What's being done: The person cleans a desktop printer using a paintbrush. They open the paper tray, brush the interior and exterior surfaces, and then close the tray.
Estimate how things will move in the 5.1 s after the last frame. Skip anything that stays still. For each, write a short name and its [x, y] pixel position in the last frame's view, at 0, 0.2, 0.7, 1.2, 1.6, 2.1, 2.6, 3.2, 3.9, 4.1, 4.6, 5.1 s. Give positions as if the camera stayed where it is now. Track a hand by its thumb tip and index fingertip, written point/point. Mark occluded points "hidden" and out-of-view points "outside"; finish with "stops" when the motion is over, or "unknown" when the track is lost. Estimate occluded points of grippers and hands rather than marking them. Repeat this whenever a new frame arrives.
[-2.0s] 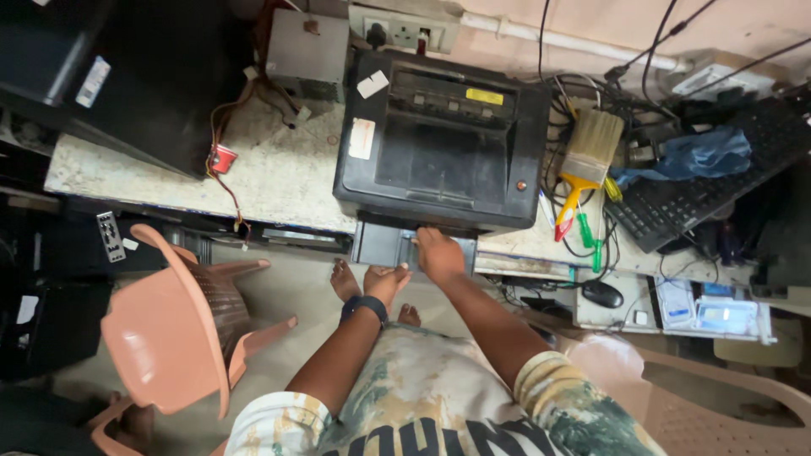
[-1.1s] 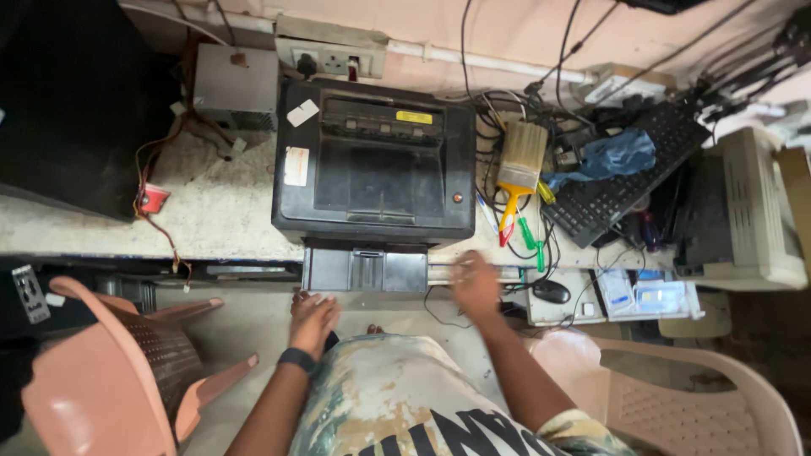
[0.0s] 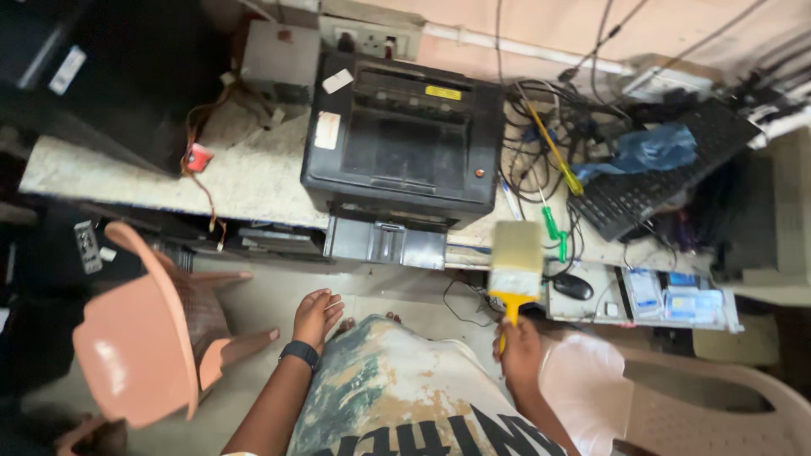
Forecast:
yellow-handled paintbrush: [514, 282] [466, 315] [408, 263] [328, 279] [424, 268] [410, 244] [360, 239] [334, 256] [335, 262] [387, 270] [422, 274] [443, 284]
left hand: [325, 293]/[329, 292] [333, 281]/[336, 281] [312, 303]/[319, 300] [308, 299]/[315, 299] [298, 300]/[305, 300] [319, 292]/[326, 291] [311, 294]/[318, 293] [301, 301]/[307, 298] [288, 311]/[295, 309] [288, 312]/[297, 310] [290, 320]/[298, 318] [298, 314]/[305, 313]
right hand: [506, 320]/[502, 327] [475, 357]/[468, 353] [438, 287]/[431, 285] [379, 305]/[365, 296] [446, 299]/[440, 296] [421, 272]/[424, 256] [384, 265]/[382, 255] [359, 300]/[364, 267] [364, 305]/[362, 273] [413, 318]/[414, 280] [419, 309]/[433, 284] [447, 329]/[460, 297]

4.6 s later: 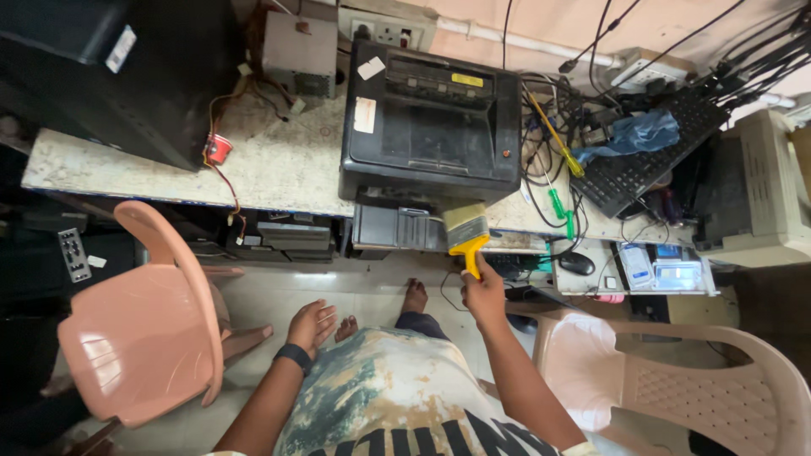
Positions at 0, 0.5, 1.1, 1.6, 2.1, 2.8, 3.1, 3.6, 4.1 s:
yellow-handled paintbrush: [468, 236] [489, 242] [481, 255] [409, 253] [375, 289] [375, 286] [390, 269] [463, 258] [451, 242]
left hand: [320, 302]/[326, 301] [328, 295]/[332, 295] [390, 305]/[385, 294] [441, 289]/[462, 261] [434, 308]/[435, 295] [423, 304]/[424, 284] [440, 281]/[450, 253] [436, 271]/[453, 243] [384, 272]/[387, 254]
right hand: [460, 273]/[469, 250] [488, 290]/[498, 259] [482, 295]/[492, 267] [452, 315]/[450, 280] [378, 331]/[385, 295] [404, 309]/[415, 271] [450, 322]/[448, 308] [481, 309]/[477, 306] [460, 282]/[458, 286]

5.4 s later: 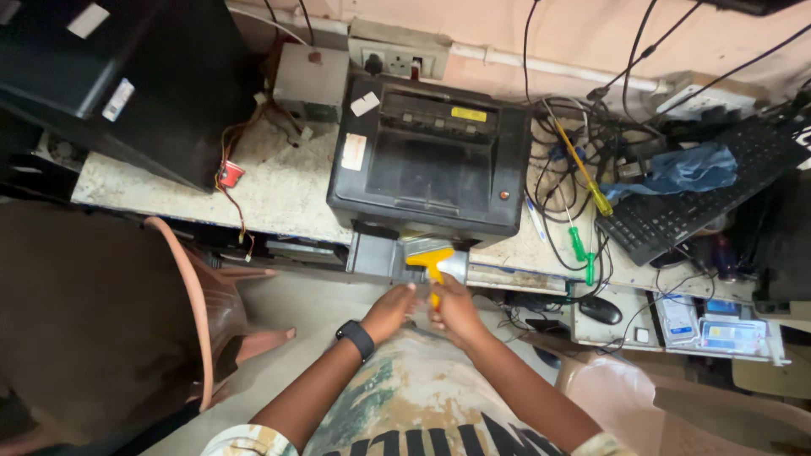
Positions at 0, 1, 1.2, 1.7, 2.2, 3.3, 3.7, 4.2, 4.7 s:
yellow-handled paintbrush: [428, 255] [384, 265] [362, 249] [386, 263] [382, 248] [429, 288] [469, 320] [542, 267] [541, 226]
left hand: [413, 286]/[419, 295] [380, 289]/[379, 295] [380, 270]/[380, 276] [395, 281]/[396, 285] [392, 262]/[395, 267] [419, 314]/[423, 314] [408, 353]/[433, 311] [382, 327]/[393, 302] [399, 312]/[401, 291]
right hand: [433, 282]/[426, 276] [454, 305]/[448, 312] [435, 301]/[431, 305] [413, 312]/[412, 317] [441, 330]/[439, 333] [438, 323]/[428, 327] [446, 322]/[426, 315] [502, 299]/[506, 299] [537, 257]/[552, 244]

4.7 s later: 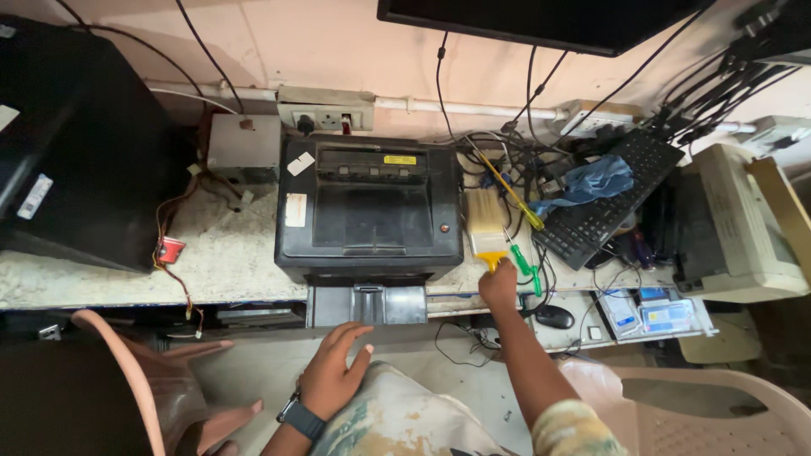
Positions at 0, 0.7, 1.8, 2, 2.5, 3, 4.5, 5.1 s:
yellow-handled paintbrush: [489, 241] [483, 198] hidden hidden hidden hidden [496, 237] [443, 172]
black printer flap with yellow label: [369, 160] [369, 160] [369, 134] [368, 132] [364, 127] [361, 114] [324, 105] [324, 105]
left hand: [369, 349]/[368, 327] [346, 166]/[325, 121] [354, 161]/[336, 126] [353, 162]/[335, 127] [357, 168]/[338, 123] [362, 155]/[339, 127] [336, 143]/[330, 123] [332, 137]/[332, 125]
right hand: [491, 269]/[502, 255] [422, 175]/[453, 138] [403, 166]/[427, 130] [404, 166]/[427, 130] [405, 168]/[427, 130] [403, 150]/[429, 131] [490, 256]/[507, 249] [480, 191]/[477, 174]

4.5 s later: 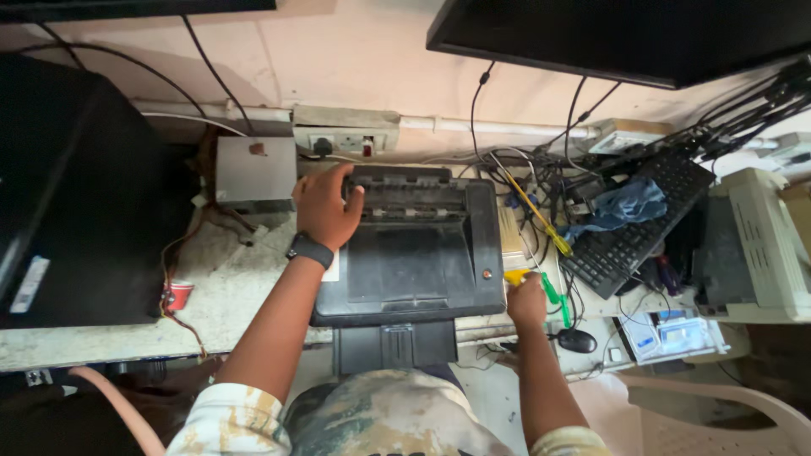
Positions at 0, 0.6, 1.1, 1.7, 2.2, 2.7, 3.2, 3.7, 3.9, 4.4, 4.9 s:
yellow-handled paintbrush: [516, 262] [487, 227] [380, 210] [390, 209] [443, 205] [399, 224] [434, 205] [459, 221] [415, 213] [419, 187] [419, 203]
left hand: [360, 188]/[352, 165] [358, 186]/[356, 168] [336, 181]/[349, 165] [331, 183]/[341, 161] [339, 185]/[336, 159] [333, 188]/[329, 155] [320, 186]/[323, 152] [299, 188]/[308, 155] [302, 249]/[302, 217] [323, 282]/[298, 260] [331, 281]/[303, 260]
right hand: [513, 285]/[529, 276] [539, 260]/[532, 237] [415, 217]/[407, 209] [433, 224]/[427, 212] [462, 208]/[461, 204] [448, 235]/[429, 220] [469, 219]/[456, 205] [480, 247]/[479, 229] [444, 239]/[440, 218] [447, 202]/[436, 190] [450, 222]/[443, 201]

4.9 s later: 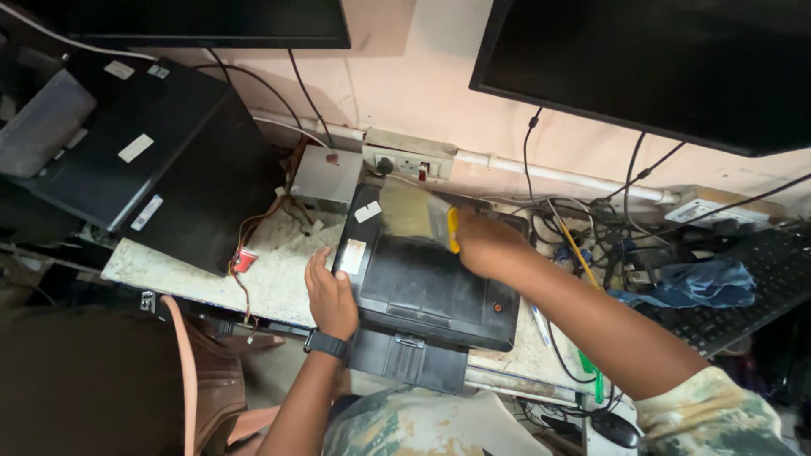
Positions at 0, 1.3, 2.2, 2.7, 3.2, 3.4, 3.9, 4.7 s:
yellow-handled paintbrush: [438, 224] [410, 242] [403, 222] [489, 257] [415, 251] [445, 242] [465, 212] [429, 214]
left hand: [342, 271]/[326, 249] [319, 275]/[325, 251] [326, 278]/[327, 252] [328, 268]/[313, 244] [336, 258]/[315, 239] stops
right hand: [464, 249]/[464, 229] [411, 272]/[413, 266] [411, 246]/[420, 245] [508, 285]/[511, 278] [439, 273]/[421, 248] [465, 259]/[459, 250] [488, 228]/[479, 234] [467, 227]/[446, 212]

